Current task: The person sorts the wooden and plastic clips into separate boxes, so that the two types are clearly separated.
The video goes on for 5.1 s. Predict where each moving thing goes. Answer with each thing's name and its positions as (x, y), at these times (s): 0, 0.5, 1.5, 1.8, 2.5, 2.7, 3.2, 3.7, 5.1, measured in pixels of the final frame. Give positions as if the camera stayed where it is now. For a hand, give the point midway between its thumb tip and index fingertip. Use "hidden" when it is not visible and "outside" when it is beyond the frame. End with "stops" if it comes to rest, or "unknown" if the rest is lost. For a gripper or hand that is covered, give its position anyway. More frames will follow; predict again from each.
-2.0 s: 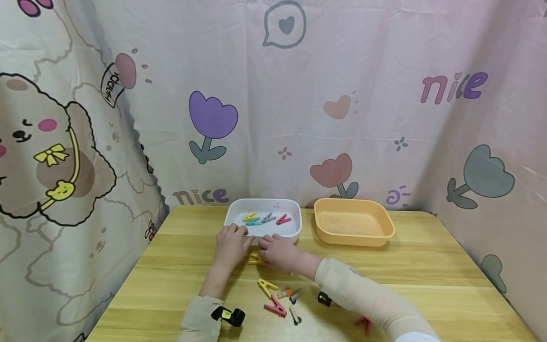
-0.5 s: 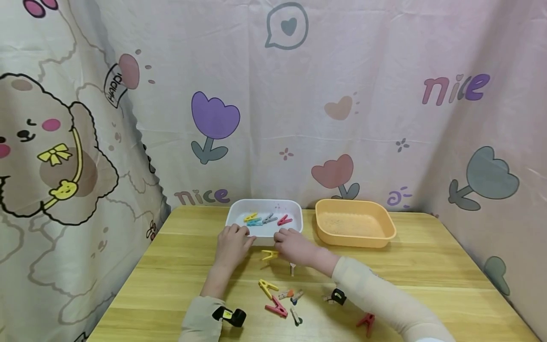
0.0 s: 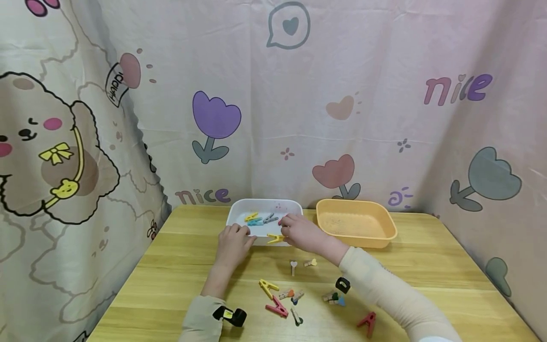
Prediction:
yellow plastic clothespin: (276, 238) (275, 220) (259, 209) (256, 209) (249, 219) (248, 220) (252, 229) stops
right hand: (278, 240) (277, 222) (261, 212) (257, 214) (249, 221) (248, 221) (249, 218) (258, 218) (272, 238)

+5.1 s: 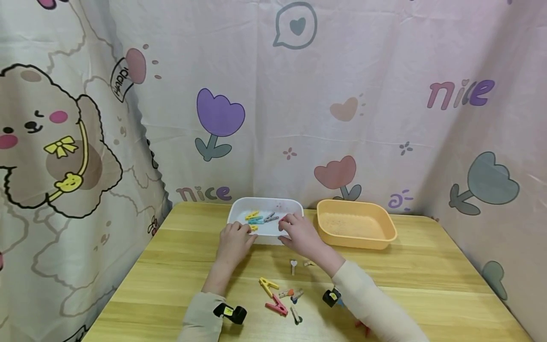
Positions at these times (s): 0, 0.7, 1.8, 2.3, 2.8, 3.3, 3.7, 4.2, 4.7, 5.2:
yellow plastic clothespin: (268, 285) (268, 285) (267, 285) (269, 285) (272, 273) (277, 257) (276, 244) (274, 231) (271, 224) (269, 222)
right hand: (274, 237) (270, 267) (271, 292) (271, 286) (275, 274) (280, 257) (280, 244) (275, 231) (273, 224) (271, 222)

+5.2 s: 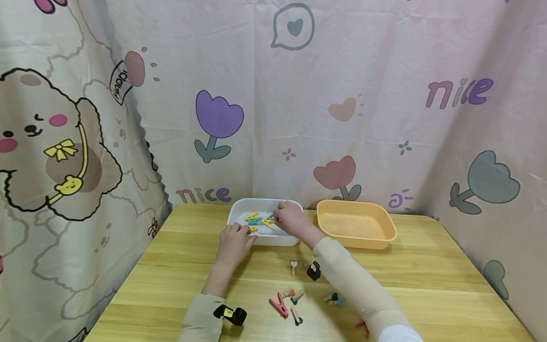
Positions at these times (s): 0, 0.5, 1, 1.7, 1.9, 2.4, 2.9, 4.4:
right hand: (271, 223) (268, 223) (267, 222) (270, 223) (274, 227) (279, 240) (275, 264) (271, 304)

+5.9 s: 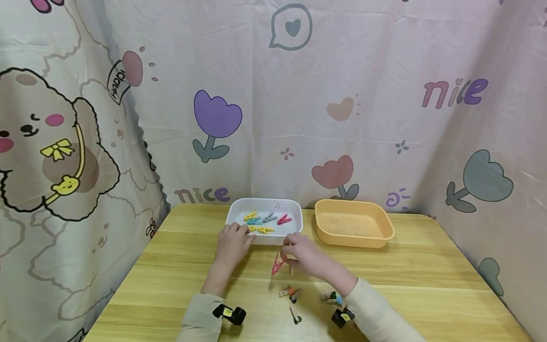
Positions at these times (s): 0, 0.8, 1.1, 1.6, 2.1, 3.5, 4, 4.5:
red plastic clothespin: (277, 264) (276, 234) (273, 226) (272, 217) (272, 216) (274, 221) stops
right hand: (278, 264) (276, 236) (274, 227) (274, 220) (272, 217) (275, 213) (288, 216) (301, 225)

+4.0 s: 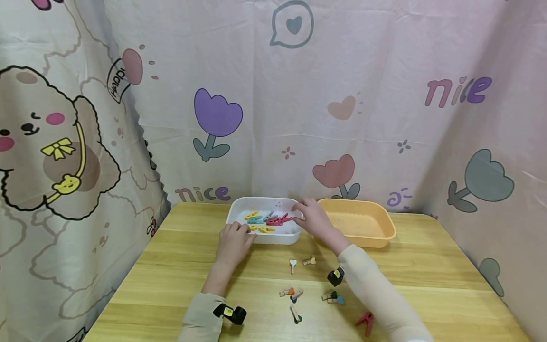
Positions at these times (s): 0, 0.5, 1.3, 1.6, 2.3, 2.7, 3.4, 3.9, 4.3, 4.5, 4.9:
red plastic clothespin: (366, 321) (366, 321) (366, 321) (366, 321) (366, 321) (366, 321) (363, 317) (361, 305) (356, 284) (352, 277) (342, 264)
right hand: (288, 217) (301, 226) (338, 252) (351, 264) (366, 300) (365, 315) (361, 319) (361, 307) (357, 285) (354, 278) (342, 265)

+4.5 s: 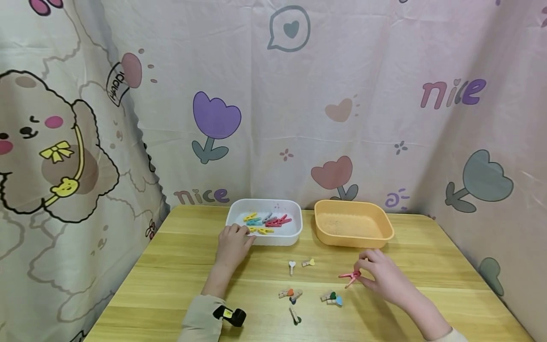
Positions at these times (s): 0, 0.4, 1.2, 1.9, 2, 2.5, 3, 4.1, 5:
red plastic clothespin: (350, 277) (340, 264) (312, 235) (297, 222) (295, 221) (290, 217) (289, 216) (288, 230) (288, 230)
right hand: (353, 279) (341, 266) (313, 236) (296, 222) (294, 221) (290, 218) (289, 218) (291, 218) (320, 224)

